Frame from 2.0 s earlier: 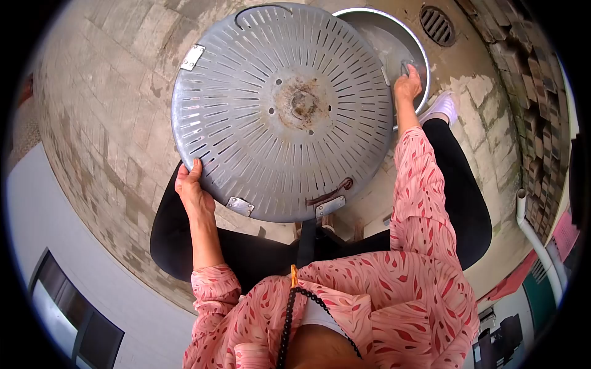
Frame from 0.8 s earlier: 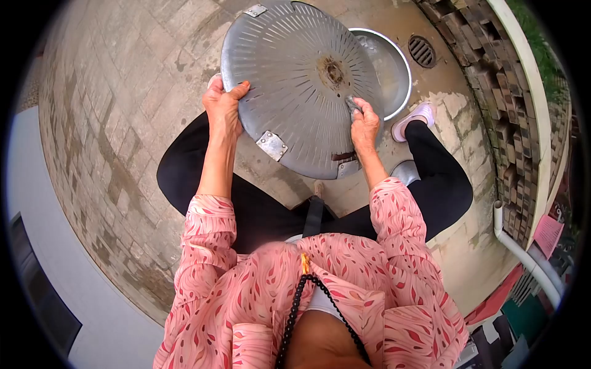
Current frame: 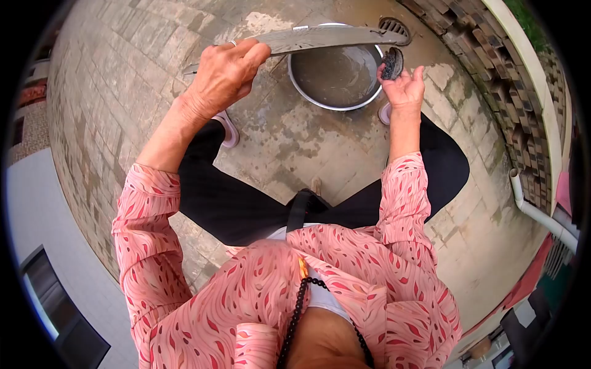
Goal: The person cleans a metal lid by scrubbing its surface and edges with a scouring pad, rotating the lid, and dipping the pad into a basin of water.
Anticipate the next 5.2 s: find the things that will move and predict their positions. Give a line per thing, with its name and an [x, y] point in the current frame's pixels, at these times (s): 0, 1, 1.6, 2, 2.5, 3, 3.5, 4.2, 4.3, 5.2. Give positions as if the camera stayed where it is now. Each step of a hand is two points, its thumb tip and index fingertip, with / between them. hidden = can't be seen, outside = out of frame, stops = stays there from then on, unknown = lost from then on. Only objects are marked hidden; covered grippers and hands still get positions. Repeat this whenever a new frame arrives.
round slotted metal lid: [300, 40] [280, 73] [257, 70] [256, 72] [254, 69] [253, 67] [254, 73] [256, 79] [257, 78] [231, 67]
gray scouring pad: [392, 65] hidden [369, 71] [286, 66] [305, 56] [325, 48] [350, 56] [339, 73] [341, 84] [202, 86]
left hand: [253, 62]/[257, 57] [189, 69]/[181, 82] [190, 87]/[185, 92] [188, 91]/[182, 93] [195, 88]/[184, 90] [194, 89]/[184, 94] [191, 90]/[178, 92] [188, 91]/[178, 93] [188, 90]/[179, 92] [193, 85]/[194, 81]
right hand: [417, 65]/[393, 57] [353, 100]/[351, 99] [366, 77]/[370, 70] [298, 73]/[294, 62] [308, 67]/[302, 55] [315, 61]/[312, 47] [345, 65]/[344, 55] [337, 85]/[337, 76] [338, 94]/[337, 87] [211, 88]/[202, 80]

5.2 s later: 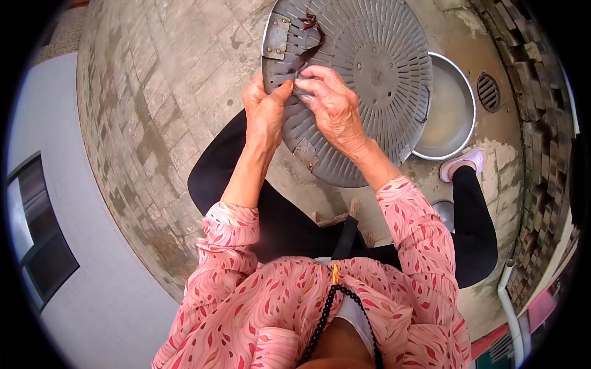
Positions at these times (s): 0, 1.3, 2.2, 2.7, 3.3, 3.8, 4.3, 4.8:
round slotted metal lid: [356, 81] [361, 77] [367, 89] [372, 92] [379, 107] [376, 112] [374, 98] [365, 80]
gray scouring pad: [301, 83] outside [312, 16] [346, 7] [392, 70] [385, 86] [360, 91] [452, 124]
left hand: [289, 77]/[292, 70] [301, 91]/[303, 70] [302, 99]/[301, 84] [307, 101]/[306, 80] [306, 76]/[308, 65] [310, 86]/[313, 73] [307, 78]/[309, 74] [290, 75]/[284, 67]
right hand: [311, 91]/[305, 76] outside [315, 23]/[314, 17] [343, 12]/[345, 7] [385, 73]/[384, 66] [380, 94]/[382, 85] [364, 106]/[366, 96] [447, 127]/[449, 122]

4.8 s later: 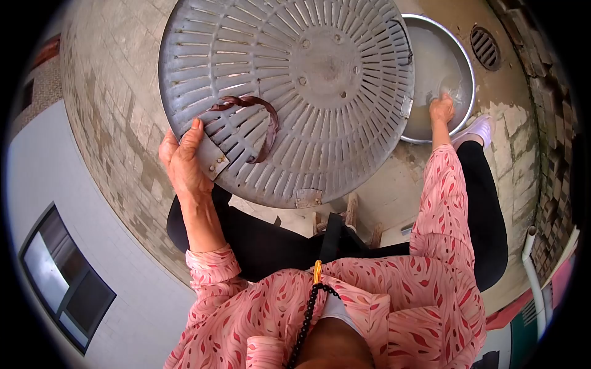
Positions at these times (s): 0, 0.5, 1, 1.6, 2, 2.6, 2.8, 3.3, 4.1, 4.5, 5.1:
round slotted metal lid: [297, 85] [300, 97] [285, 104] [288, 116] [277, 116] [275, 106] [276, 113] [291, 124] [280, 132] [281, 138] [275, 138]
gray scouring pad: [447, 93] [219, 95] [277, 53] [279, 40] [186, 42] [179, 122] outside [309, 73] [235, 102] [261, 95] [215, 74]
left hand: [198, 121]/[195, 109] [211, 127]/[206, 111] [207, 139]/[199, 118] [219, 142]/[216, 120] [219, 143]/[213, 123] [217, 142]/[210, 123] [220, 145]/[213, 127] [209, 135]/[211, 115] [218, 150]/[212, 137] [216, 151]/[209, 142] [213, 156]/[206, 145]
right hand: [441, 97]/[443, 90] [250, 103]/[247, 93] [279, 64]/[277, 55] [274, 50]/[275, 40] [190, 49]/[186, 43] [186, 117]/[179, 113] outside [308, 74]/[308, 66] [243, 110]/[241, 104] [253, 97]/[260, 90] [225, 78]/[237, 75]

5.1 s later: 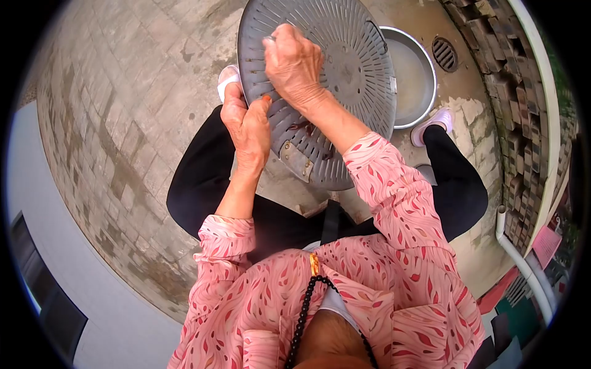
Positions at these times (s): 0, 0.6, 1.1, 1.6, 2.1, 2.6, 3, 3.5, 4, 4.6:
gray scouring pad: [272, 39] [335, 75] [369, 80] [325, 46] [287, 38] [285, 58] [265, 66] [255, 64] [258, 103] [320, 58]
left hand: [264, 99]/[258, 88] [256, 96]/[254, 86] [260, 80]/[259, 76] [274, 100]/[276, 86] [278, 101]/[279, 82] [274, 104]/[274, 86] [274, 103]/[273, 82] [273, 105]/[270, 89] [253, 79]/[256, 73] [279, 106]/[280, 84]
right hand: [279, 43]/[291, 43] [325, 74]/[334, 74] [358, 79]/[363, 79] [315, 46]/[324, 46] [296, 41]/[303, 40] [287, 58]/[295, 54] [271, 67]/[270, 54] [266, 63]/[263, 57] [274, 115]/[267, 105] [316, 63]/[317, 57]

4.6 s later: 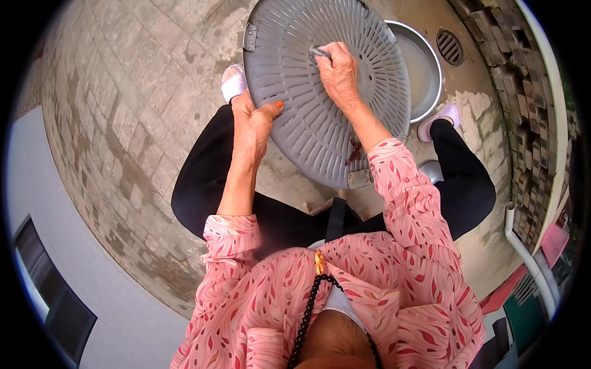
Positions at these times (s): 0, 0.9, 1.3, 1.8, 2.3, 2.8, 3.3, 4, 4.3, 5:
round slotted metal lid: [334, 83] [337, 73] [335, 70] [335, 69] [346, 85] [337, 77] [339, 85] [340, 80] [338, 81] [327, 60]
gray scouring pad: [319, 54] [334, 62] [317, 36] [282, 2] [360, 72] [340, 58] [314, 51] [338, 48] [326, 35] [420, 79]
left hand: [279, 105]/[280, 82] [279, 100]/[277, 83] [284, 101]/[280, 80] [283, 106]/[280, 81] [271, 76]/[269, 70] [272, 90]/[272, 75] [277, 93]/[279, 76] [282, 97]/[282, 78] [279, 101]/[279, 83] [258, 86]/[245, 72]
right hand: [316, 59]/[316, 54] [333, 69]/[331, 63] [319, 41]/[318, 35] [279, 13]/[277, 6] [352, 74]/[354, 69] [332, 63]/[331, 57] [322, 56]/[321, 52] [330, 52]/[334, 49] [320, 38]/[324, 36] [416, 78]/[418, 77]

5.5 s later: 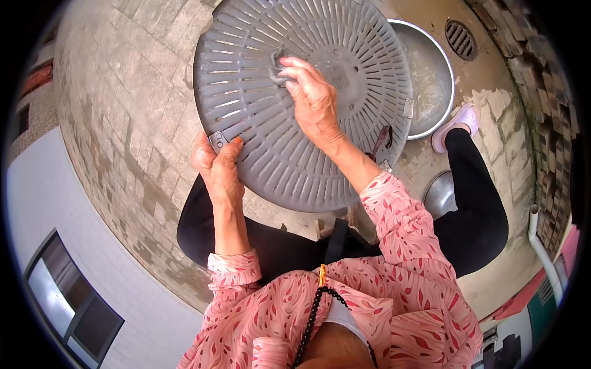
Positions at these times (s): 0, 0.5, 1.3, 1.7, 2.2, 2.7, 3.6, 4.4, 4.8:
round slotted metal lid: [312, 94] [304, 103] [302, 112] [296, 120] [308, 120] [306, 119] [306, 122] [313, 126] [292, 87]
gray scouring pad: [280, 68] [268, 41] [208, 63] [283, 80] [229, 70] [222, 113] [225, 75] [336, 79] [339, 78]
left hand: [236, 138]/[226, 116] [240, 141]/[232, 122] [246, 144]/[236, 134] [237, 140]/[234, 124] [250, 144]/[249, 123] [248, 148]/[242, 124] [249, 146]/[241, 125] [236, 134]/[229, 130] [206, 141]/[199, 139]
right hand: [296, 82]/[292, 72] [276, 67]/[266, 45] [216, 82]/[211, 77] [284, 93]/[280, 85] [234, 87]/[226, 79] [228, 109]/[222, 104] [228, 81]/[228, 75] [323, 83]/[326, 75] [340, 82]/[341, 75]

